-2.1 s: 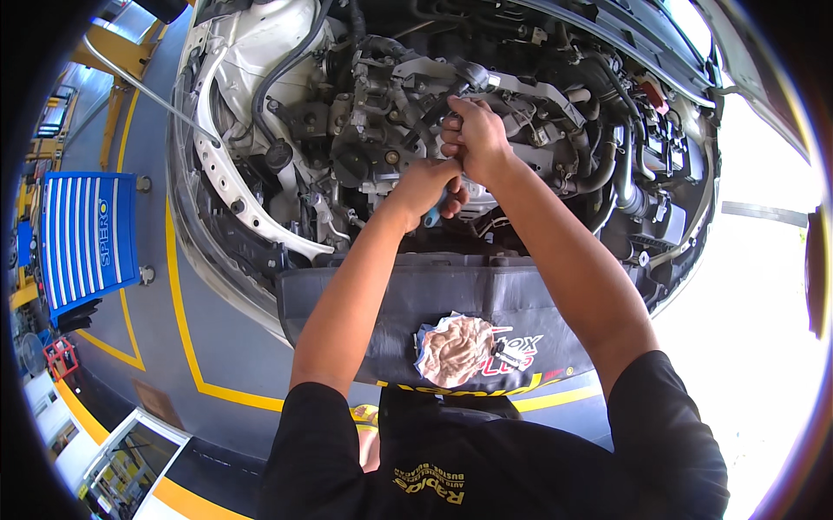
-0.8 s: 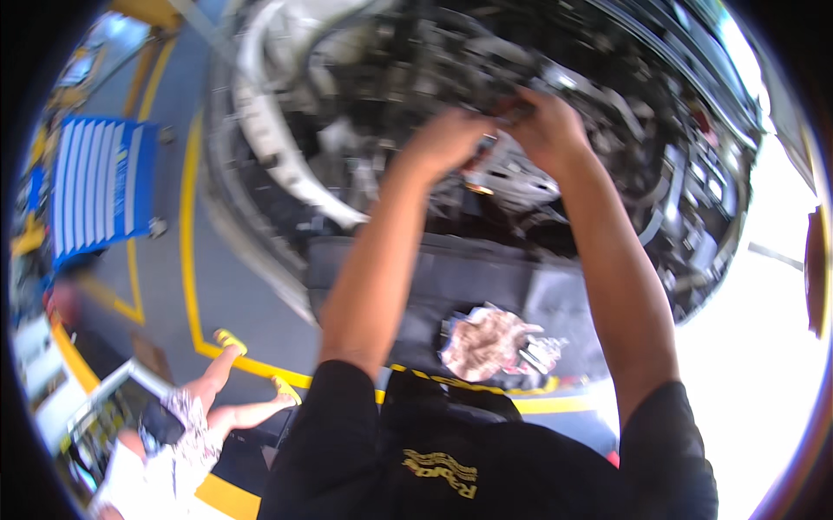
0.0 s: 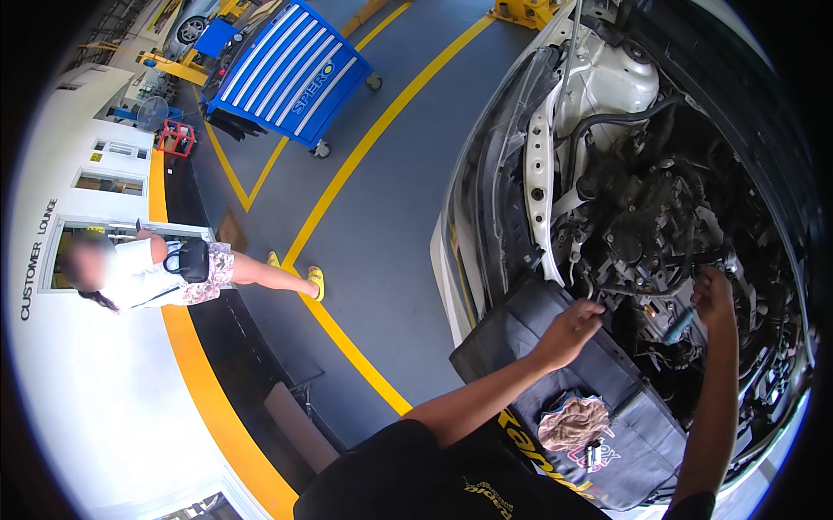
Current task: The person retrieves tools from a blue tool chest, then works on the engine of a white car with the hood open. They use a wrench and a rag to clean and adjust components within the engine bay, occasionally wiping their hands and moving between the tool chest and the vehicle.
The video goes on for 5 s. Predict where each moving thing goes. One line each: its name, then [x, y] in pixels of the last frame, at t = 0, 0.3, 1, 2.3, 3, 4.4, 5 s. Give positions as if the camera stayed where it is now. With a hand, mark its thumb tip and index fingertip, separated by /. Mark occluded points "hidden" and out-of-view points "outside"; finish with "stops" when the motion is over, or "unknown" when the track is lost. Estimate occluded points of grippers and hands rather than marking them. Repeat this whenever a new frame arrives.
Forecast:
ratchet wrench with blue handle: [687, 313] [730, 321] [732, 311] [725, 297] [731, 317] [712, 276] [718, 279]
left hand: [599, 321]/[597, 310] [566, 347]/[571, 339] [554, 365]/[558, 362] [557, 369]/[559, 364] [560, 373]/[563, 365] [701, 275]/[710, 261] [703, 270]/[711, 257]
right hand: [703, 266]/[703, 269] [715, 283]/[717, 284] [711, 289]/[711, 285] [733, 287]/[728, 266] [730, 298]/[724, 273] [706, 294]/[705, 289] [710, 285]/[712, 283]

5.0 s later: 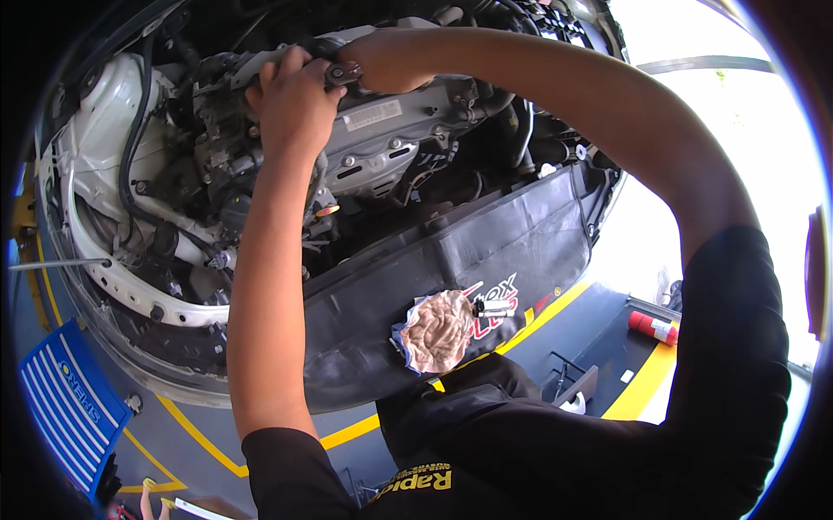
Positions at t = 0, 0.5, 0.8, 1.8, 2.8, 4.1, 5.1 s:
ratchet wrench with blue handle: [351, 75] [435, 81] [505, 258] [510, 263] stops
left hand: [335, 89]/[326, 70] [336, 90]/[323, 73] [349, 84]/[323, 77] [254, 205]/[239, 195] [294, 334]/[289, 330] stops
right hand: [356, 89]/[361, 80] [350, 71]/[357, 71] [496, 266]/[497, 253] [329, 81]/[320, 68] [354, 82]/[341, 68] [348, 82]/[336, 68] [347, 78]/[350, 66]

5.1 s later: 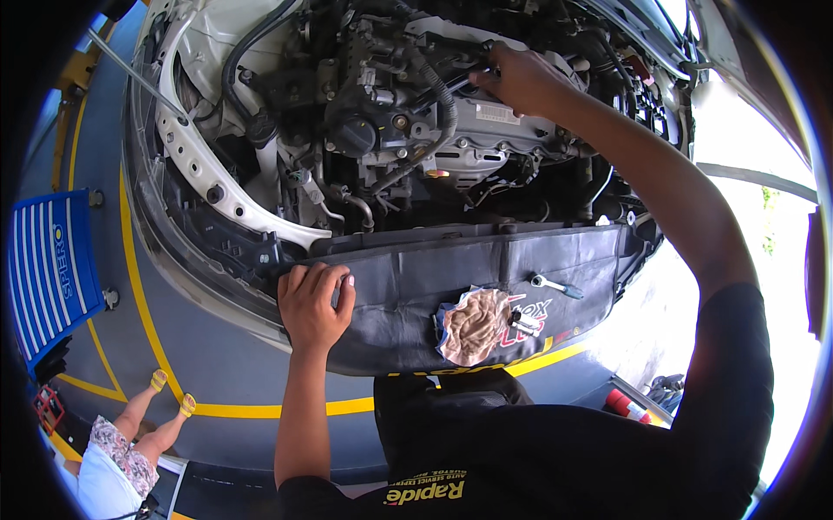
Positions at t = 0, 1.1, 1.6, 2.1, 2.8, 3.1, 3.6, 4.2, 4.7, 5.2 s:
long extension bar with spark plug socket: hidden [494, 69] [497, 71] [487, 75] [490, 71] [486, 72] [490, 74] [493, 71] [489, 73] [536, 63]
right hand: [488, 76]/[492, 67] [497, 77]/[493, 55] [498, 77]/[492, 58] [485, 78]/[483, 61] [482, 73]/[483, 51] [483, 79]/[484, 59] [492, 78]/[497, 67] [503, 83]/[496, 65] [489, 70]/[485, 54] [577, 60]/[578, 34]

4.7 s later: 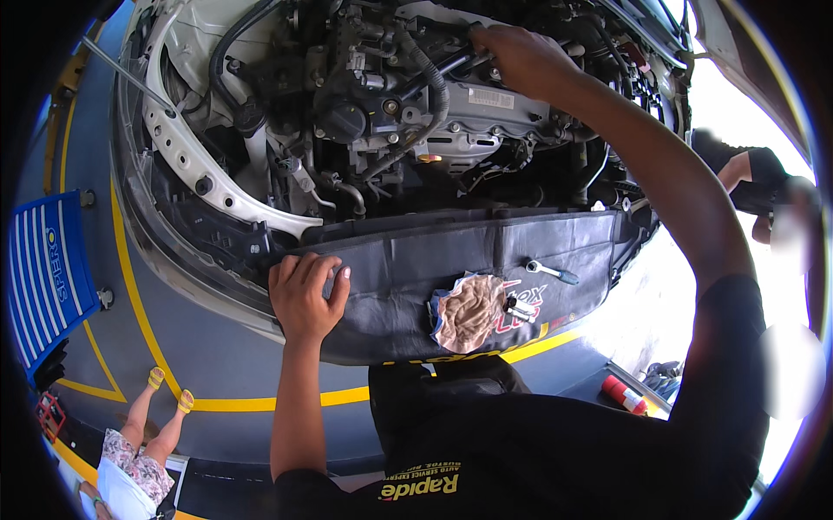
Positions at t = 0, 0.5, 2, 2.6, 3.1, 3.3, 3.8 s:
long extension bar with spark plug socket: [482, 57] [530, 46] [454, 300] [513, 359] [500, 322] [501, 320] [535, 361]
short chrome sockets: [521, 308] [521, 308] [504, 308] [519, 366] [530, 302] [534, 295] [555, 305]
left hand: [341, 267]/[336, 267] [340, 267]/[334, 268] [461, 321]/[458, 315] [521, 366]/[503, 370] [505, 323]/[504, 327] [507, 318]/[507, 315] [545, 324]/[548, 327]
right hand: [482, 54]/[477, 38] [572, 44]/[574, 18] [513, 316]/[519, 300] [526, 380]/[524, 361] [532, 307]/[533, 289] [531, 299]/[533, 280] [583, 270]/[565, 295]

